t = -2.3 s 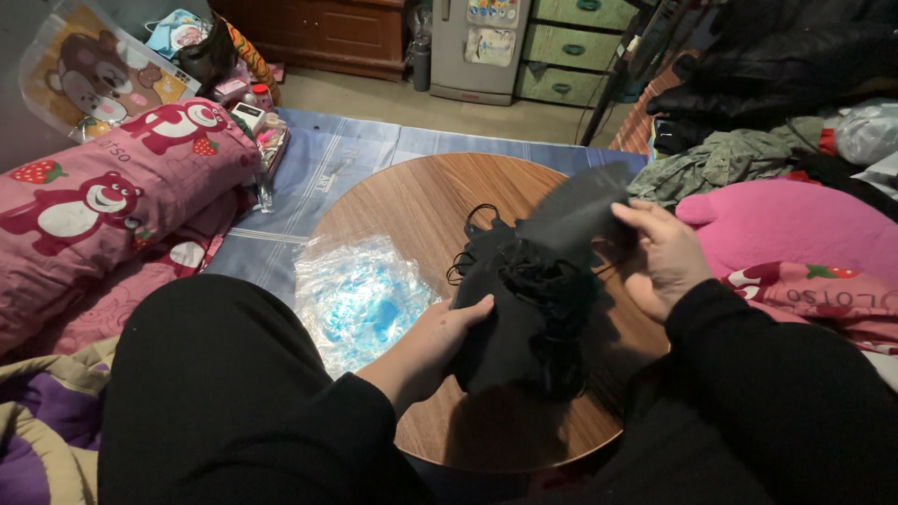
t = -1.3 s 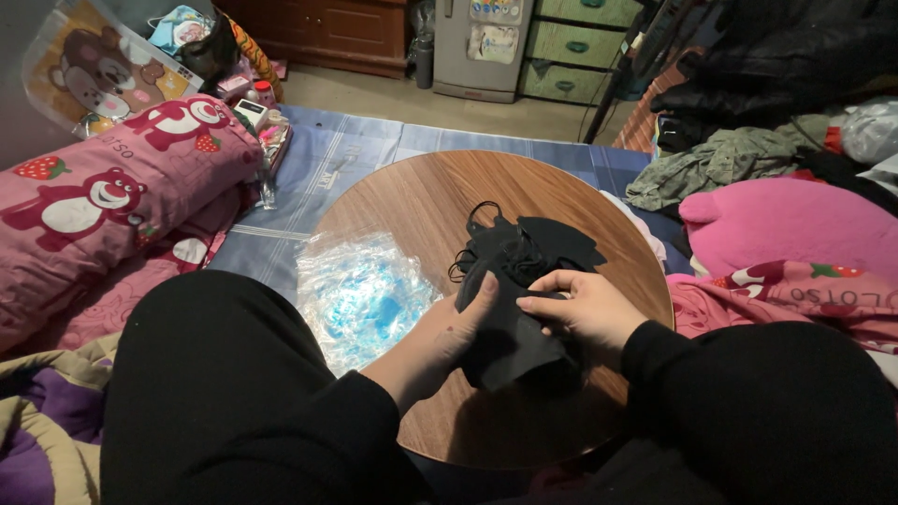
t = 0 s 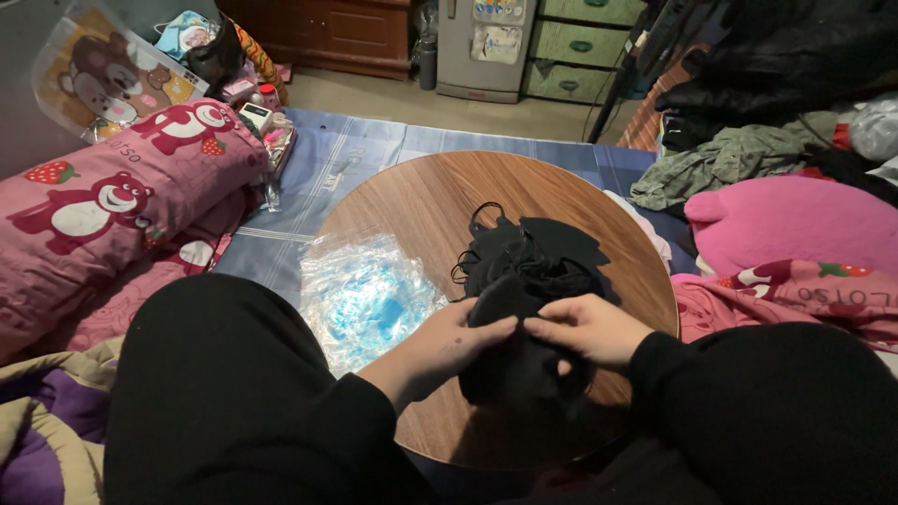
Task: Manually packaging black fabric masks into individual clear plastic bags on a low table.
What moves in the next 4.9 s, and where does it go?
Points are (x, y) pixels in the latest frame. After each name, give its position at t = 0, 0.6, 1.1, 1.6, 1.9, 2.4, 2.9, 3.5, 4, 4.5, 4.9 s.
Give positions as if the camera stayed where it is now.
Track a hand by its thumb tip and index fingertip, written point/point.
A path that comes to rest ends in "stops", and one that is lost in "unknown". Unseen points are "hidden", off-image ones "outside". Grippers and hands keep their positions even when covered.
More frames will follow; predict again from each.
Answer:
stack of black fabric masks: (511, 344) (524, 313) (519, 313) (512, 313) (520, 308) (533, 296) (536, 294) (511, 314) (500, 325) (487, 353) (487, 365)
clear plastic bag: hidden hidden (367, 297) (441, 249) (461, 282) (490, 271) (484, 254) (406, 172) (480, 267) (477, 285) (480, 278)
left hand: (531, 321)/(516, 327) (446, 294)/(428, 308) (405, 355)/(387, 358) (437, 283)/(447, 272) (482, 337)/(487, 329) (460, 307)/(428, 348) (440, 247)/(452, 246) (373, 161)/(406, 176) (444, 289)/(456, 311) (455, 306)/(470, 317) (463, 312)/(476, 309)
right hand: (527, 325)/(534, 338) (547, 302)/(546, 292) (545, 300)/(547, 295) (540, 295)/(542, 294) (545, 288)/(535, 282) (567, 267)/(561, 272) (569, 268)/(558, 268) (541, 291)/(537, 290) (522, 311)/(523, 308) (508, 341)/(493, 303) (509, 352)/(492, 298)

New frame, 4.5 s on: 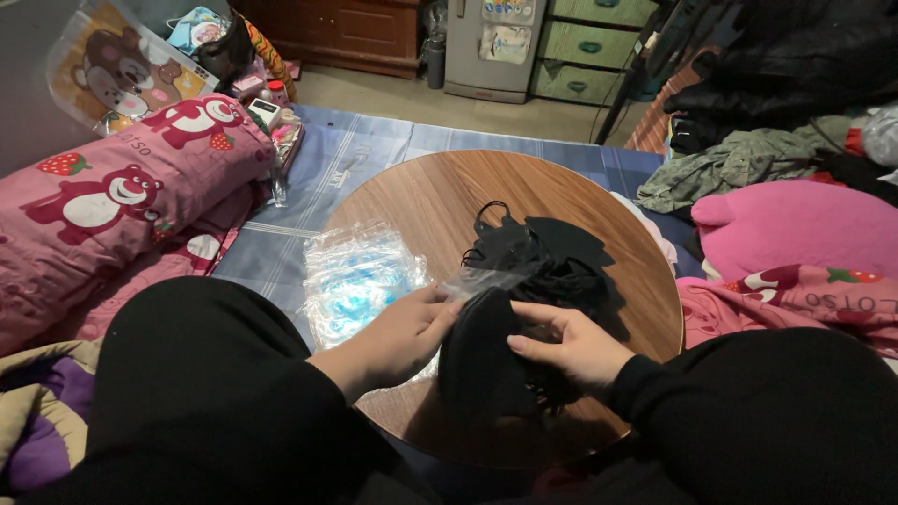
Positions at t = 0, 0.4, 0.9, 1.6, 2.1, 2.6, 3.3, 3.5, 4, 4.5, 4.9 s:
stack of black fabric masks: (488, 353) (488, 365) (489, 369) (510, 345) (511, 326) (511, 340) (509, 305) (503, 292) (501, 299) (495, 299) (531, 321)
clear plastic bag: (480, 285) (483, 278) (470, 275) (473, 278) (490, 280) (482, 285) (485, 277) (496, 270) (499, 289) (506, 296) (545, 317)
left hand: (457, 305)/(472, 317) (464, 312)/(478, 309) (462, 301)/(483, 286) (454, 298)/(482, 282) (453, 279)/(482, 267) (465, 295)/(494, 275) (491, 326)/(524, 295) (512, 346)/(550, 318) (523, 350)/(555, 325) (552, 400)/(589, 374) (499, 302)/(508, 279)
right hand: (509, 342)/(495, 303) (510, 353)/(495, 298) (514, 348)/(496, 318) (528, 336)/(500, 322) (533, 320)/(513, 310) (535, 324)/(524, 332) (518, 304)/(513, 305) (532, 306)/(523, 295) (540, 306)/(518, 306) (550, 310)/(528, 295) (532, 308)/(543, 299)

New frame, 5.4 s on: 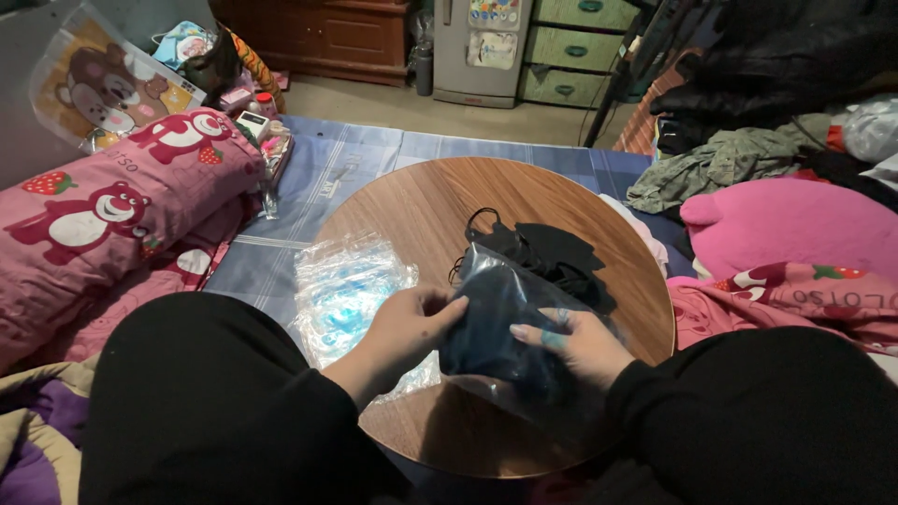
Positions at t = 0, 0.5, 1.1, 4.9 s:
stack of black fabric masks: (501, 331) (502, 333) (473, 270) hidden
clear plastic bag: (519, 337) (521, 335) (479, 260) hidden
left hand: (475, 301)/(462, 308) (490, 311)/(474, 322) (457, 285)/(454, 281) (485, 341)/(477, 348)
right hand: (509, 336)/(515, 327) (512, 331)/(517, 327) (540, 333)/(519, 309) unknown

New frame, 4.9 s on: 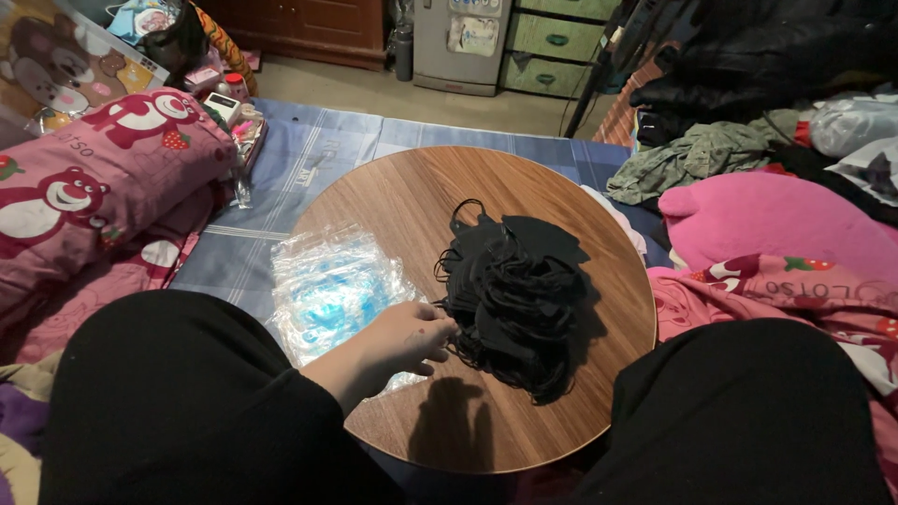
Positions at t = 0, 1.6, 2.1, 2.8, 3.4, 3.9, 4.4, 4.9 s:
black fabric mask: (544, 244) (544, 244) (534, 241) (547, 244) (473, 326) (447, 327) (444, 335) (448, 339)
left hand: (458, 326)/(451, 334) (453, 330)/(446, 340) (456, 330)/(443, 342) (453, 332)/(440, 343) (465, 257)/(469, 295) (451, 283)/(452, 300) (464, 290)/(464, 311) (462, 296)/(459, 315)

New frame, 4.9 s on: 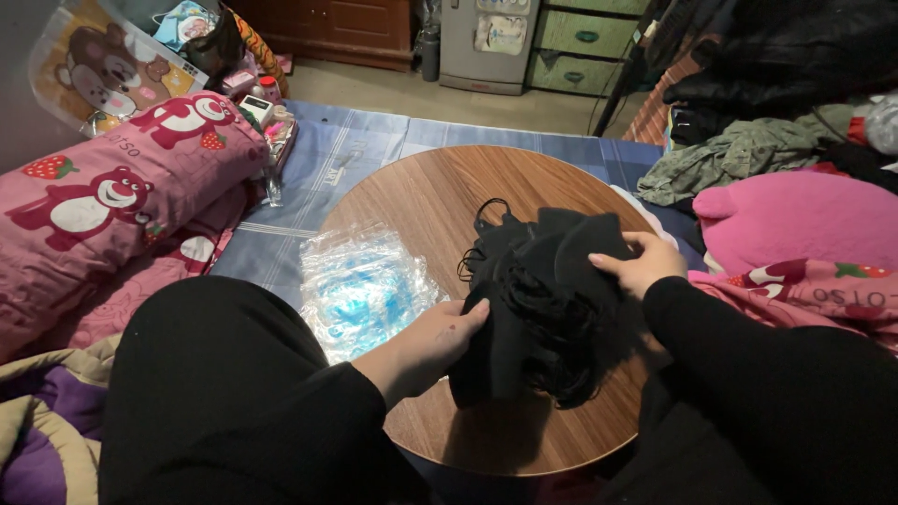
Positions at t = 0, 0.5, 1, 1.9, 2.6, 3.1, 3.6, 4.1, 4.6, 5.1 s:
black fabric mask: (488, 342) (484, 337) (479, 339) (490, 337) (489, 330) stops
black fabric mask: (586, 252) (601, 236) (517, 305) (506, 328) (503, 318) hidden hidden hidden hidden hidden
black fabric mask: hidden hidden hidden hidden hidden (568, 267) (573, 265) (579, 265) (592, 258) (578, 225)
left hand: (496, 298)/(491, 317) (493, 293)/(489, 310) (487, 259)/(486, 296) (506, 282)/(504, 299) (506, 280)/(498, 296) (498, 281)/(498, 300) (498, 285)/(497, 303) stops
right hand: (594, 263)/(627, 239) (626, 224)/(643, 220) (542, 266)/(548, 256) (511, 302)/(518, 293) (505, 294)/(516, 299) (581, 247)/(598, 246) (567, 275)/(607, 271) (586, 278)/(621, 294) (620, 254)/(641, 252) (599, 210)/(607, 207)

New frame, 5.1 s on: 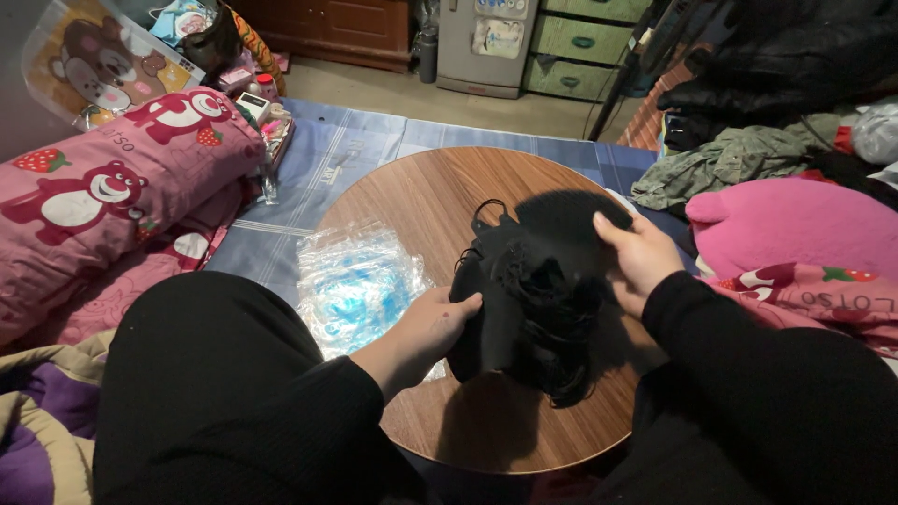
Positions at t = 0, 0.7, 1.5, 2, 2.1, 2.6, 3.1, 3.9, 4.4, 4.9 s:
black fabric mask: (481, 323) (478, 326) (487, 330) (478, 308) (474, 305) (485, 318) (485, 317) (484, 315) (476, 309) (481, 317)
black fabric mask: (572, 227) (504, 318) (499, 321) (489, 304) (486, 301) hidden hidden hidden hidden hidden
black fabric mask: hidden hidden hidden hidden (566, 251) (571, 262) (579, 269) (579, 202) (504, 303) (499, 308)
left hand: (492, 289)/(485, 304) (481, 237)/(497, 286) (513, 306)/(500, 309) (486, 267)/(488, 278) (479, 263)/(482, 273) (489, 277)/(487, 285) (491, 282)/(489, 290) (485, 281)/(484, 288) (499, 277)/(498, 279) (498, 253)/(492, 281)
right hand: (593, 213)/(601, 210) (502, 287)/(515, 282) (492, 284)/(514, 291) (513, 282)/(520, 285) (530, 273)/(535, 276) (576, 266)/(608, 268) (590, 271)/(614, 272) (603, 210)/(617, 213) (522, 285)/(523, 264) (515, 288)/(521, 256)

